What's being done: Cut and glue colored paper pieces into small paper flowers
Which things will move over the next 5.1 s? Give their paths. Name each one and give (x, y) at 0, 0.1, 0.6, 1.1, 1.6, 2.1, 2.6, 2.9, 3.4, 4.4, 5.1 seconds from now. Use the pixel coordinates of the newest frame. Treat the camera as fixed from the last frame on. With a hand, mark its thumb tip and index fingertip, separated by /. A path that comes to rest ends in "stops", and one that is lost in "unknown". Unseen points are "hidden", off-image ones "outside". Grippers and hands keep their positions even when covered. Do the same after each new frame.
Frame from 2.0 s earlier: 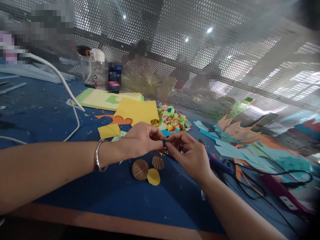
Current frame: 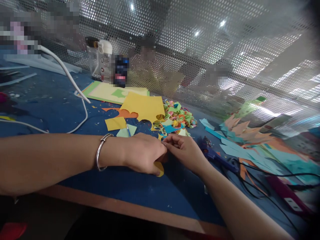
yellow paper circle: (159, 169) (160, 170) (168, 149) (168, 132) (171, 136) (170, 134) (169, 134) (169, 134) (171, 134) (171, 135) (168, 136)
left hand: (160, 175)/(158, 165) (160, 174)/(157, 166) (167, 152)/(166, 150) (169, 133)/(165, 131) (175, 136)/(173, 136) (172, 138)/(172, 137) (170, 141)/(168, 138) (173, 140)/(168, 140) (175, 137)/(170, 139) (176, 141)/(165, 141) (166, 138)/(168, 135)
right hand: (163, 143)/(163, 147) (163, 143)/(162, 148) (167, 141)/(166, 145) (172, 140)/(170, 136) (174, 137)/(174, 139) (172, 135)/(174, 135) (171, 136)/(173, 140) (171, 137)/(172, 140) (172, 137)/(173, 141) (171, 138)/(172, 143) (172, 137)/(171, 140)

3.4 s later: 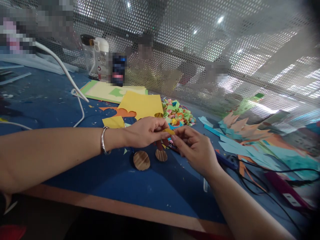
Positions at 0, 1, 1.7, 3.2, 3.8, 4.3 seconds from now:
left hand: (173, 135)/(169, 137) (174, 139)/(163, 140) (165, 137)/(166, 134) (175, 137)/(174, 131) (173, 138)/(173, 136) (172, 139)/(174, 131)
right hand: (170, 135)/(172, 140) (169, 137)/(170, 141) (170, 135)/(169, 139) (173, 133)/(174, 135) stops

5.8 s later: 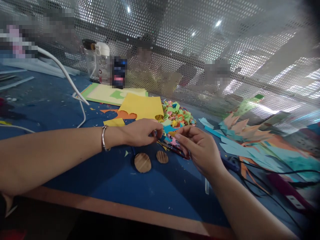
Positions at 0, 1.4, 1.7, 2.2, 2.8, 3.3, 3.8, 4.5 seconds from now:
left hand: (155, 140)/(159, 140) (172, 133)/(168, 128) (174, 135)/(169, 128) (172, 141)/(171, 129) (170, 141)/(169, 130) (168, 139)/(167, 129) (170, 141)/(168, 130) (166, 139)/(167, 128)

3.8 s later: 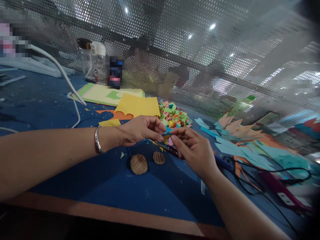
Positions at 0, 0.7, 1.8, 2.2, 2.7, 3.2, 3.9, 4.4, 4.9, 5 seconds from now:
yellow paper circle: (166, 137) (166, 136) (165, 135) (165, 135) hidden hidden (159, 128) stops
small blue paper piece: (167, 131) (165, 130) (164, 129) (164, 129) (167, 133) (167, 128) (163, 124) stops
dark blue hot glue gun: (224, 163) (224, 163) (224, 163) (224, 163) (224, 163) (224, 163) (207, 151) (205, 151) (220, 150) (224, 149)
left hand: (166, 142)/(164, 131) (162, 140)/(164, 129) (164, 139)/(162, 127) (163, 138)/(159, 127) (165, 140)/(164, 132) (164, 135)/(164, 132) (159, 128)/(156, 126) stops
right hand: (171, 136)/(170, 135) (169, 136)/(170, 138) (166, 137)/(167, 141) (166, 137)/(166, 140) (171, 131)/(173, 145) (167, 136)/(166, 137) (213, 157)/(209, 149) (208, 158)/(207, 151) unknown

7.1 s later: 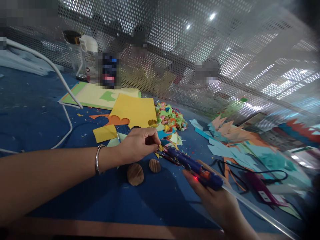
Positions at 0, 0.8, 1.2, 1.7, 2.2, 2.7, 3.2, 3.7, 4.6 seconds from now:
small blue paper piece: (163, 141) (161, 134) (158, 134) (159, 136) (157, 137) (160, 140) stops
dark blue hot glue gun: (197, 169) (204, 166) (206, 153) (211, 168) stops
left hand: (159, 147)/(159, 147) (160, 141)/(159, 134) (156, 140)/(153, 134) (156, 143)/(153, 137) (157, 146)/(156, 141) (159, 145)/(158, 140) (160, 144)/(159, 138) (158, 146)/(157, 139) (158, 138)/(156, 138)
right hand: (184, 170)/(186, 175) (192, 165)/(198, 171) (204, 155)/(209, 155) (190, 154)/(189, 150) (158, 143)/(157, 146) (162, 141)/(161, 145) (162, 142)/(162, 147) (160, 143)/(161, 148) (158, 146)/(159, 146)

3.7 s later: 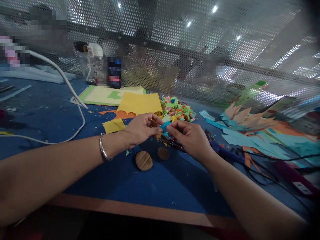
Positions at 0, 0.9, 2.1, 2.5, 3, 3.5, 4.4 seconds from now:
left hand: (164, 131)/(162, 125) (163, 123)/(161, 124) (168, 128)/(164, 122) (168, 129)/(164, 122) (167, 132)/(164, 121) (165, 133)/(166, 124) (164, 135)/(165, 127)

